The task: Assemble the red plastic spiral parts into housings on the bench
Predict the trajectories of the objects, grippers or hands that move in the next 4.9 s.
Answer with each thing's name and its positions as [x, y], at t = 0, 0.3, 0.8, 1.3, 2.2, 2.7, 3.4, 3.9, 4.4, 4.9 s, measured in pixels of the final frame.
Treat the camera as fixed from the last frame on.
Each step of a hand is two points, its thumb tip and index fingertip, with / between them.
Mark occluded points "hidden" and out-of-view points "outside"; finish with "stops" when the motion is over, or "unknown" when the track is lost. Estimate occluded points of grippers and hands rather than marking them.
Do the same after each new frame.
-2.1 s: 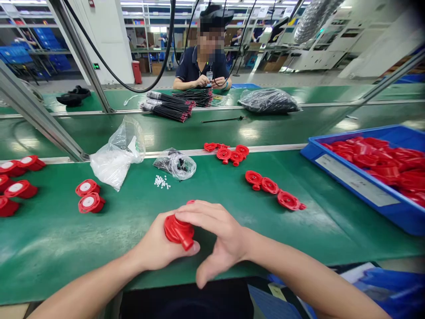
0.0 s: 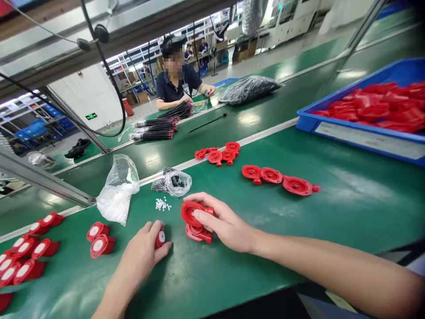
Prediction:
red housing with white centre: [159, 238] [164, 242] [178, 255] [181, 254] [186, 256] [186, 260] [191, 264] [194, 266] [191, 269] [191, 257]
red spiral cover with spout: [195, 214] [210, 222] [207, 251] [208, 256] [211, 264] [210, 258] [217, 287] [222, 279] [216, 286] [219, 264]
left hand: [169, 241]/[166, 232] [187, 264]/[171, 230] [201, 301]/[186, 243] [202, 272]/[190, 246] [203, 273]/[196, 250] [209, 287]/[194, 255] [214, 275]/[214, 263] [210, 277]/[213, 262] [205, 289]/[215, 261] [205, 270]/[209, 255]
right hand: [194, 210]/[187, 205] [194, 227]/[191, 226] [190, 270]/[185, 250] [193, 265]/[186, 249] [197, 265]/[195, 254] [195, 270]/[193, 257] [202, 282]/[206, 268] [204, 277]/[203, 268] [207, 290]/[202, 269] [201, 264]/[196, 255]

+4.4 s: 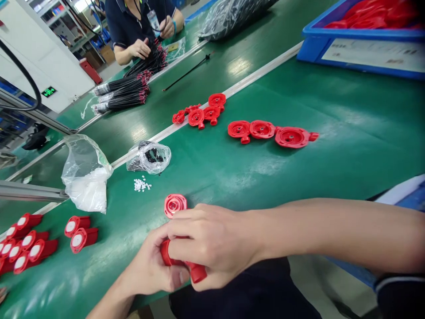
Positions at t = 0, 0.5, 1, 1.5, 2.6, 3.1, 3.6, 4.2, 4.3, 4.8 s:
red housing with white centre: [171, 253] [169, 241] [154, 227] [151, 216] [150, 216] hidden hidden hidden hidden hidden
red spiral cover with spout: [195, 269] [196, 248] [188, 190] [187, 159] [179, 160] [145, 217] [146, 230] [147, 233] [147, 232] [145, 227]
left hand: [184, 272]/[194, 242] [180, 260]/[188, 236] [168, 241]/[159, 219] [165, 235]/[159, 219] [195, 230]/[201, 232] [135, 231]/[144, 236] [134, 228]/[141, 231] [139, 228]/[134, 232] stops
right hand: [185, 274]/[179, 255] [176, 253]/[170, 244] [162, 208]/[162, 194] [180, 134]/[181, 162] [177, 139]/[173, 160] [158, 211]/[139, 194] [153, 272]/[133, 215] [154, 285]/[130, 223] [156, 289]/[129, 225] [151, 277]/[126, 220]

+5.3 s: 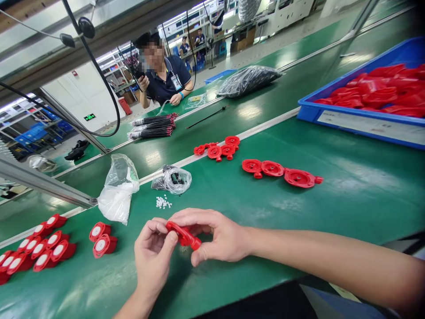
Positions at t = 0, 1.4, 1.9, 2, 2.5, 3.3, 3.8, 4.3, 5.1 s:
red housing with white centre: hidden [175, 246] [176, 249] [175, 249] [177, 249] [178, 256] [188, 261] [191, 267] [174, 260]
red spiral cover with spout: [183, 235] [176, 247] [176, 252] [176, 251] [176, 252] [177, 258] [184, 263] [188, 268] [175, 260]
left hand: [175, 232]/[167, 236] [186, 255]/[178, 250] [190, 260]/[191, 247] [191, 261]/[193, 246] [190, 260]/[192, 247] [187, 263]/[177, 261] [190, 264]/[182, 257] [185, 260]/[183, 259] [198, 280]/[192, 260]
right hand: [197, 279]/[172, 227] [187, 284]/[169, 244] [187, 289]/[166, 247] [188, 287]/[166, 246] [187, 287]/[166, 247] [191, 273]/[170, 259] [193, 268]/[174, 269] [196, 270]/[179, 254] [183, 277]/[167, 244]

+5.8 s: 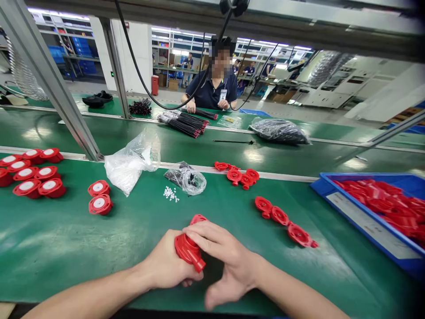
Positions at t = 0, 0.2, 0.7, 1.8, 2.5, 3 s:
red housing with white centre: [183, 249] [185, 252] [184, 248] [157, 236] [177, 252] [183, 274]
red spiral cover with spout: [189, 250] [192, 254] [192, 251] [159, 248] [185, 256] [189, 275]
left hand: [203, 279]/[199, 268] [206, 278]/[201, 267] [205, 274]/[201, 256] [171, 220]/[164, 220] [190, 263]/[191, 256] [196, 270]/[191, 268]
right hand: [202, 303]/[190, 238] [207, 289]/[195, 245] [205, 284]/[194, 234] [237, 255]/[226, 217] [194, 286]/[195, 265] [202, 298]/[198, 292]

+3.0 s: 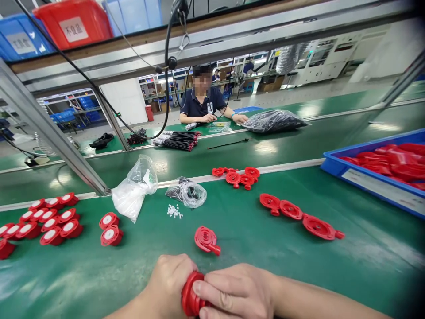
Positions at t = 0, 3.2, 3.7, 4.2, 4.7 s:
red housing with white centre: [189, 293] [277, 158] hidden hidden hidden
red spiral cover with spout: [195, 294] [274, 156] hidden hidden hidden
assembled red spiral housing: [206, 239] [294, 147] hidden hidden hidden
red housing with white centre: [111, 236] hidden hidden hidden [161, 237]
red spiral cover with spout: [270, 202] [270, 202] [270, 202] [253, 198] [234, 194]
right hand: [210, 317]/[205, 311] [300, 142]/[277, 147] [367, 137]/[350, 141] unknown

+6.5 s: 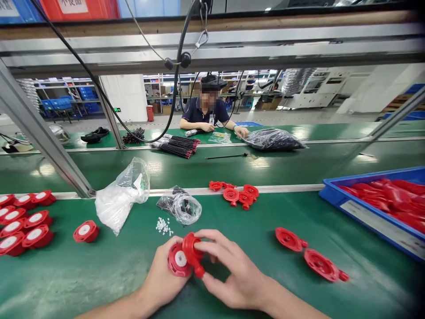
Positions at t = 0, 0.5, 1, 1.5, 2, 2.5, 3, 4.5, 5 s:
red housing with white centre: [180, 260] [180, 261] [178, 261] [183, 266] [186, 271] [187, 269] [193, 277] [193, 277] hidden
red spiral cover with spout: [193, 253] [185, 266] [182, 264] [186, 266] [188, 271] [189, 269] [194, 274] [194, 274] hidden
red housing with white centre: [86, 232] [86, 232] [86, 232] [86, 232] [86, 232] [86, 232] [80, 236] [164, 270] [166, 274]
red spiral cover with spout: [231, 195] [231, 195] [231, 195] [231, 195] [231, 195] [231, 195] [229, 200] [195, 250] [174, 277]
left hand: [193, 268]/[191, 256] [193, 269]/[184, 262] [195, 267]/[185, 261] [207, 294]/[198, 280] [201, 285]/[202, 280] [201, 285]/[196, 245] [120, 247]/[121, 221] [184, 279]/[171, 272] [180, 287]/[176, 278]
right hand: [206, 273]/[194, 247] [200, 286]/[184, 260] [190, 286]/[181, 257] [188, 296]/[184, 249] [191, 294]/[189, 271] [205, 264]/[200, 240] [227, 207]/[229, 200] [202, 272]/[192, 234] [188, 296]/[175, 266]

